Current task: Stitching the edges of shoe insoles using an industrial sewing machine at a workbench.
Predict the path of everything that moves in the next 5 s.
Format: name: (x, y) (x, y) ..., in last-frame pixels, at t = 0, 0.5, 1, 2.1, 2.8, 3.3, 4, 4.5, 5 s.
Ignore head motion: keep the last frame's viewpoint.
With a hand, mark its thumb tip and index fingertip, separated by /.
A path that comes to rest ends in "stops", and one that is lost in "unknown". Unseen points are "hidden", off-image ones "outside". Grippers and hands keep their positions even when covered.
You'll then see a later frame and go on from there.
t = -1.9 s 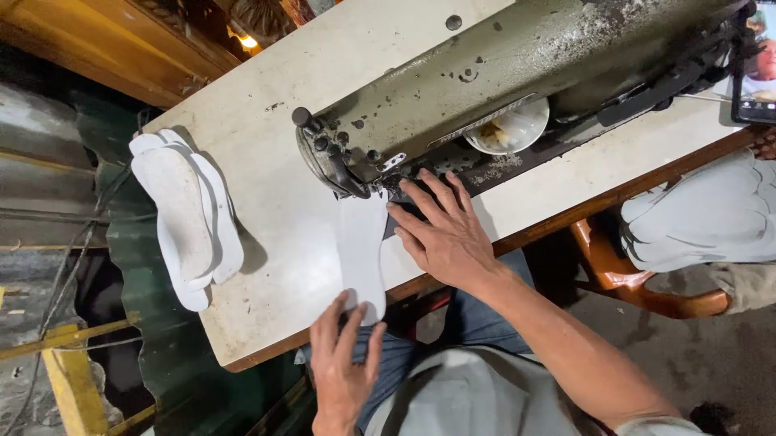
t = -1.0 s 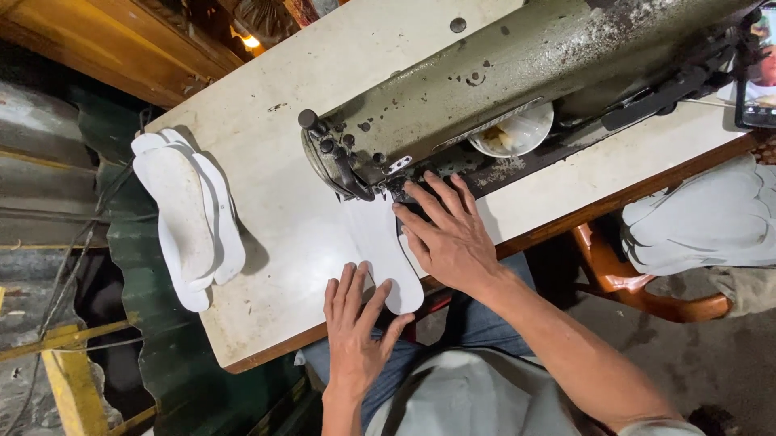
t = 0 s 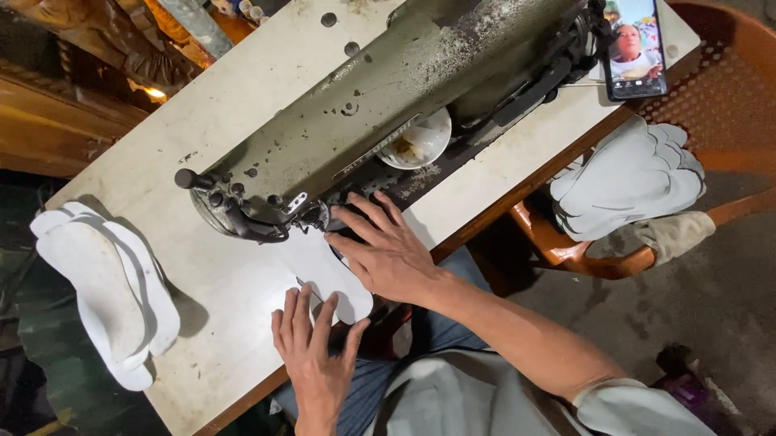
white shoe insole: (321, 262) (316, 257) (310, 254) (299, 244) (294, 232) (289, 225) (280, 201) (278, 198) (275, 187)
left hand: (364, 320)/(337, 298) (366, 311)/(335, 288) (361, 302)/(333, 282) (354, 281)/(324, 265) (344, 274)/(311, 253) (338, 272)/(299, 241) (333, 265)/(293, 228) (327, 261)/(290, 227) (319, 255)/(289, 232)
right hand: (346, 256)/(328, 239) (364, 251)/(329, 241) (361, 249)/(329, 241) (353, 247)/(328, 239) (350, 245)/(330, 238) (355, 248)/(335, 234) (358, 247)/(336, 236) (353, 246)/(331, 235) (338, 252)/(326, 236)

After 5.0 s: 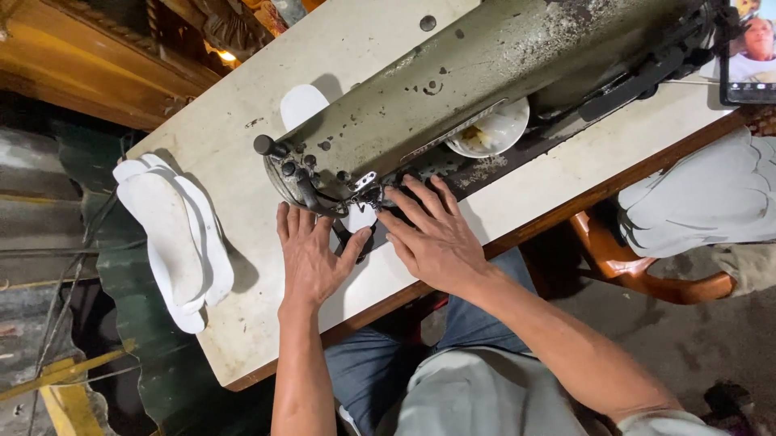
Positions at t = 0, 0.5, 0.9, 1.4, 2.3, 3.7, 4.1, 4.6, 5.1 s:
white shoe insole: (332, 161) (330, 157) (325, 156) (290, 193) (337, 274) (364, 236) (363, 236) (356, 225) (346, 218)
white shoe insole: hidden hidden hidden hidden hidden hidden hidden (694, 192) (715, 207)
left hand: (367, 234)/(339, 207) (365, 228)/(332, 187) (363, 222)/(323, 180) (358, 237)/(320, 209) (368, 304)/(326, 283) (405, 312)/(378, 282) (401, 302)/(375, 275) (390, 294)/(365, 269) (379, 284)/(357, 263)
right hand: (389, 234)/(378, 216) (378, 247)/(376, 217) (373, 254)/(369, 216) (370, 257)/(370, 216) (475, 293)/(475, 267) (625, 227)/(635, 197) (625, 228)/(637, 205) (660, 235)/(660, 215) (709, 235)/(719, 231)

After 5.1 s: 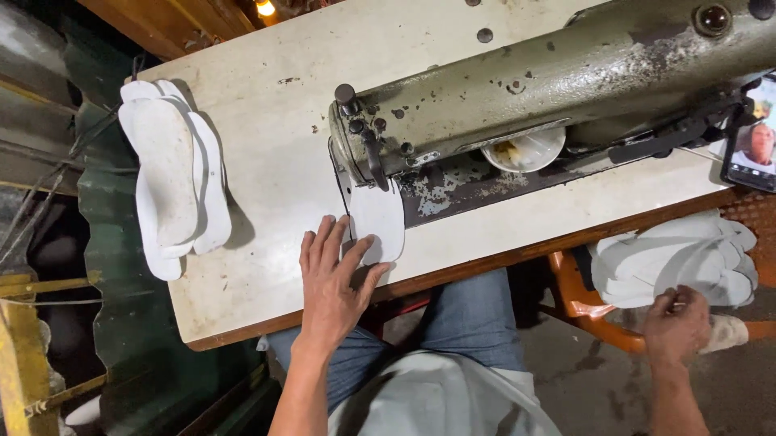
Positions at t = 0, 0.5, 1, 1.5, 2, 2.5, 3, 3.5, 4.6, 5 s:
white shoe insole: (371, 194) (367, 183) (360, 164) (355, 152) (351, 143) (349, 132) (345, 119) (343, 109) (303, 212) (222, 218)
white shoe insole: (681, 269) (704, 298) (446, 313) (401, 266) (408, 281) (406, 296) (397, 266) (393, 259) (383, 244) (384, 237)
left hand: (387, 265)/(372, 240) (381, 255)/(364, 227) (379, 242)/(361, 214) (369, 232)/(359, 205) (368, 224)/(363, 200) (361, 213)/(361, 190) (356, 201)/(358, 178) (354, 191)/(354, 168) (331, 285)/(320, 266) (165, 289)/(164, 275)
right hand: (672, 293)/(681, 291) (752, 332)/(757, 331) (467, 382)/(476, 369) (388, 359)/(389, 307) (425, 284)/(398, 259) (410, 278)/(388, 268) (405, 250)/(382, 243) (405, 240)/(379, 234) (401, 280)/(387, 227) (403, 296)/(390, 235)

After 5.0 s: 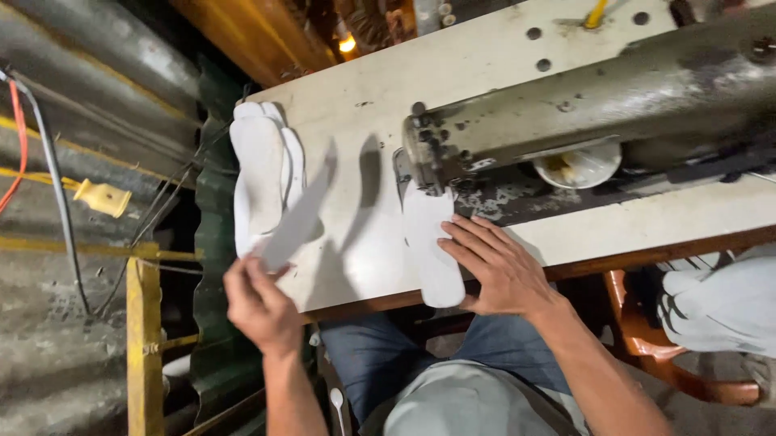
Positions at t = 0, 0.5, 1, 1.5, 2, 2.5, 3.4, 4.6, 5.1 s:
white shoe insole: (297, 216) (262, 165) stops
white shoe insole: (433, 242) (438, 237) (429, 229) (426, 226) (430, 215) (429, 202) (429, 180) (425, 159) (422, 151)
left hand: (254, 264)/(254, 254) (297, 246)/(279, 233) (437, 299)/(425, 264) (441, 285)/(424, 262) (446, 273)/(431, 250) (445, 261)/(430, 238) (445, 250)/(422, 201) (435, 230)/(414, 179) (432, 220)/(415, 172)
right hand: (446, 299)/(438, 240) (446, 308)/(442, 234) (437, 290)/(440, 236) (445, 274)/(445, 235) (443, 262)/(447, 232) (455, 252)/(448, 232) (451, 247)/(450, 223) (446, 251)/(448, 219) (445, 251)/(446, 217)

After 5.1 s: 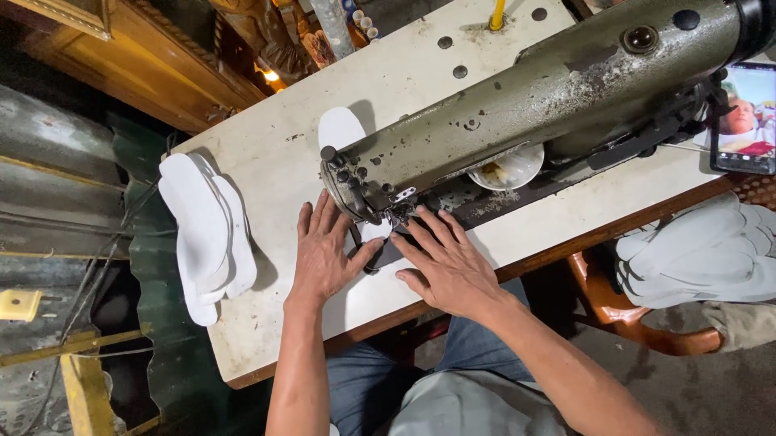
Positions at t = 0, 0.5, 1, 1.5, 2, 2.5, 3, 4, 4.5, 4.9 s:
white shoe insole: (359, 177) (344, 178) (316, 221) (327, 255) (383, 276) (393, 273) (382, 257) (364, 229) (358, 210) (351, 204)
left hand: (381, 244)/(357, 199) (382, 238)/(353, 194) (381, 257)/(352, 228) (382, 273)/(349, 244) (420, 310)/(395, 274) (425, 328)/(408, 294) (405, 318)/(390, 286) (383, 287)/(374, 261) (381, 272)/(368, 230) (382, 264)/(362, 222)
right hand: (398, 275)/(393, 240) (395, 271)/(390, 237) (395, 271)/(391, 236) (396, 271)/(394, 240) (408, 267)/(397, 236) (414, 263)/(400, 237) (412, 265)/(400, 236) (403, 269)/(401, 247) stops

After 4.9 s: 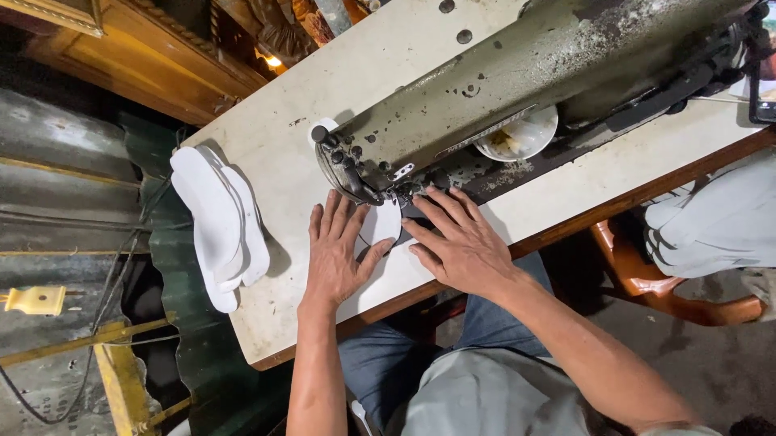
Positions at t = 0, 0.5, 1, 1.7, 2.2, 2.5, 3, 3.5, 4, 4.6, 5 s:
white shoe insole: (356, 185) (350, 180) (336, 184) (330, 217) (357, 247) (373, 253) (397, 253) (396, 237) (393, 233) (384, 225) (380, 220)
left hand: (391, 244)/(369, 203) (391, 232)/(357, 186) (386, 226)/(361, 199) (389, 242)/(352, 211) (400, 267)/(370, 237) (415, 290)/(380, 254) (444, 312)/(416, 271) (439, 297)/(419, 259) (435, 289)/(412, 251) (424, 280)/(393, 239) (420, 275)/(392, 238)
right hand: (409, 247)/(405, 226) (410, 247)/(405, 228) (410, 247)/(404, 228) (410, 248)/(407, 229) (424, 251)/(417, 234) (454, 278)/(446, 252) (586, 269)/(612, 239) (668, 237)/(699, 222) (670, 244)/(678, 223) (695, 248)/(688, 226) (691, 244)/(682, 222)

